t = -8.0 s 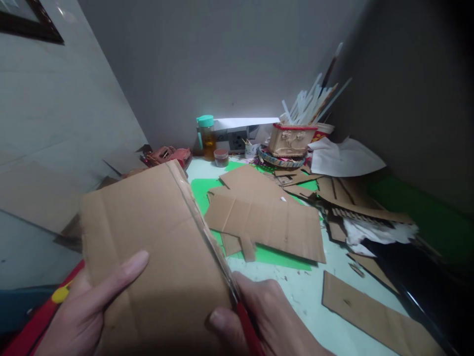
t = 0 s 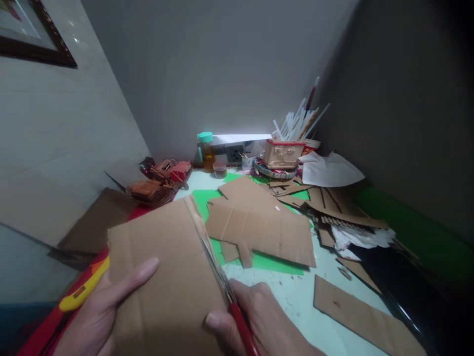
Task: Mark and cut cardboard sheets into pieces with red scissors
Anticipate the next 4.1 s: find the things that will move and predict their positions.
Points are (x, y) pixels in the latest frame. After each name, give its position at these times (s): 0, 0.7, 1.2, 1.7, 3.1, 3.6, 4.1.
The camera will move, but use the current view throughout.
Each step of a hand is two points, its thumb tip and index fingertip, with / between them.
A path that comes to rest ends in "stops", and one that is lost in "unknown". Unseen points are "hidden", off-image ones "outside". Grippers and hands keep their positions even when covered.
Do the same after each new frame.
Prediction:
brown cardboard sheet: (167, 282) (162, 284) (175, 281) (169, 286) (185, 280) (183, 283) (187, 284)
red-handled scissors: (230, 300) (229, 303) (233, 292) (229, 291) hidden (234, 280) (238, 283)
left hand: (162, 263)/(152, 243) (168, 270)/(148, 248) (177, 271)/(157, 242) (175, 270)/(160, 249) (186, 271)/(168, 244) (185, 268)/(162, 243) (185, 271)/(166, 245)
right hand: (205, 314)/(220, 319) (204, 311)/(215, 320) (206, 309)/(223, 305) (206, 289)/(216, 304) unknown

